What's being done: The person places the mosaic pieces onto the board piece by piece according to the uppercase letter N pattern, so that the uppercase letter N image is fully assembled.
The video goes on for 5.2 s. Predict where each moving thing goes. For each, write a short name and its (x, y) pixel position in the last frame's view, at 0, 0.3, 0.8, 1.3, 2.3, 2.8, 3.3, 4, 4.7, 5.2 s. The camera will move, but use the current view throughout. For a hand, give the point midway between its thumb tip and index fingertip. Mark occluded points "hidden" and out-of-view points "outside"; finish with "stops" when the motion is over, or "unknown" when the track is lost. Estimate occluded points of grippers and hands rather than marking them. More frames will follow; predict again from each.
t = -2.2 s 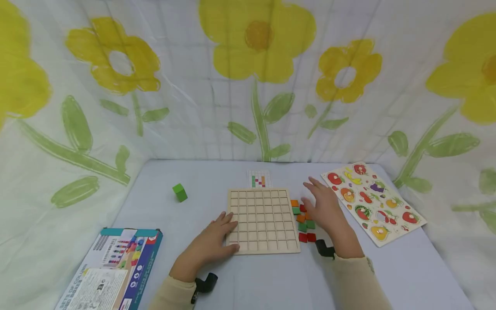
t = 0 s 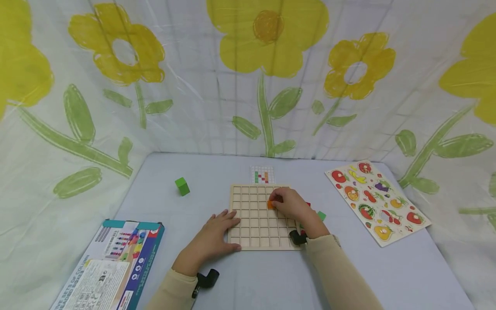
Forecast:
orange square tile: (311, 214) (311, 214) (311, 214) (311, 213) (310, 207) (274, 210) stops
right hand: (267, 203) (267, 204) (303, 196) (309, 212) (305, 208) (272, 208) (270, 211) (276, 207) (302, 215) (301, 216)

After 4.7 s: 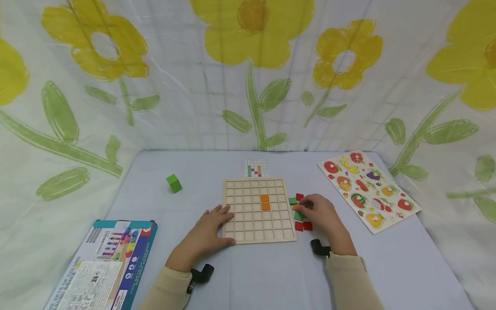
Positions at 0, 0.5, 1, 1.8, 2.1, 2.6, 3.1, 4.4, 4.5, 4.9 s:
orange square tile: (296, 208) (296, 207) (295, 208) (276, 207) (266, 212) stops
red square tile: (299, 196) (299, 196) (299, 196) (299, 196) (299, 196) (299, 196) (299, 196) (300, 196) (300, 196) (279, 207)
right hand: (295, 208) (295, 209) (294, 209) (275, 206) (264, 211) (264, 214) (264, 215) (298, 198) (298, 199) (278, 206)

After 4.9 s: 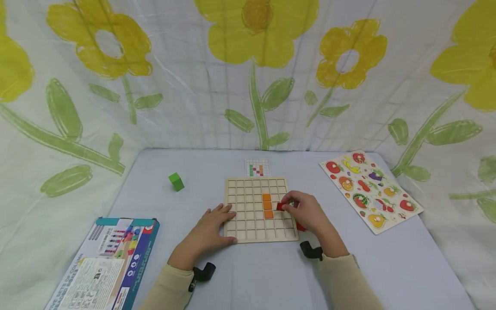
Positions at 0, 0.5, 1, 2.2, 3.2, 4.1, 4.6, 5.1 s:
red square tile: (281, 207) (270, 222) stops
red square tile: (310, 225) (310, 225) (310, 225) (309, 224) (277, 216) (259, 214) stops
right hand: (280, 205) (267, 221) (267, 223) (305, 225) (275, 215) (255, 214) (256, 212) (296, 210)

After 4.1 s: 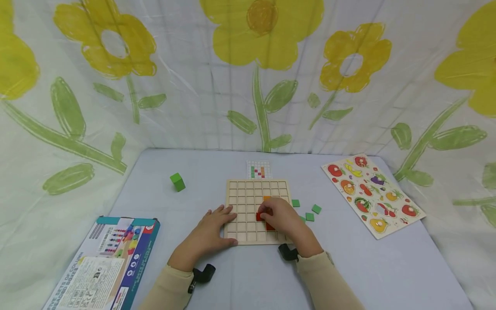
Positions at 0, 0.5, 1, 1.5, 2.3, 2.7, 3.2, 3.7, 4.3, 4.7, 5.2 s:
red square tile: (302, 229) (302, 229) (302, 229) (302, 228) (300, 220) (257, 200) (251, 203) (251, 208) stops
right hand: (256, 216) (257, 214) (297, 213) (301, 231) (295, 220) (256, 199) (248, 202) (248, 207) (264, 203) (308, 204) (313, 210)

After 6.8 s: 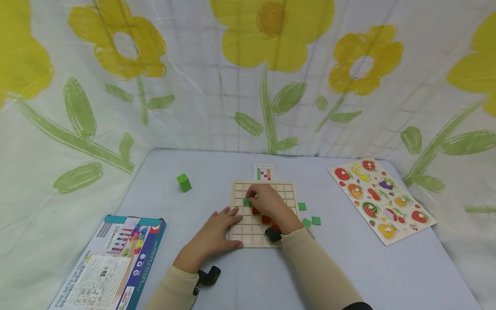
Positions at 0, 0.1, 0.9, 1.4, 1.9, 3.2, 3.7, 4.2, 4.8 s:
green square tile: (302, 207) (302, 207) (302, 206) (302, 206) (303, 207) (246, 210) stops
right hand: (244, 200) (244, 200) (266, 196) (299, 206) (300, 208) (244, 208) (244, 211) (280, 202) (313, 219)

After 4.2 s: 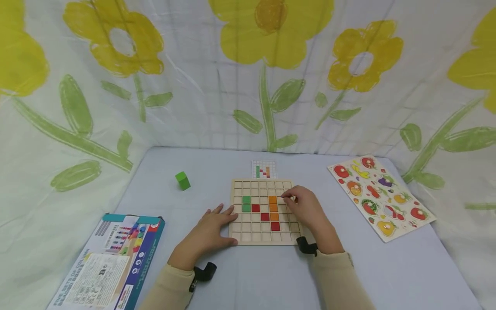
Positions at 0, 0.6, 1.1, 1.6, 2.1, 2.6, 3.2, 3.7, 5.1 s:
green square tile: (316, 218) (315, 217) (316, 214) (274, 210) (246, 215) stops
green square tile: (306, 221) (306, 221) (306, 221) (306, 221) (306, 221) (306, 221) (306, 221) (306, 221) (260, 223)
right hand: (280, 200) (312, 216) (313, 215) (273, 208) (243, 213) (243, 216) (249, 215) (303, 211) (259, 222)

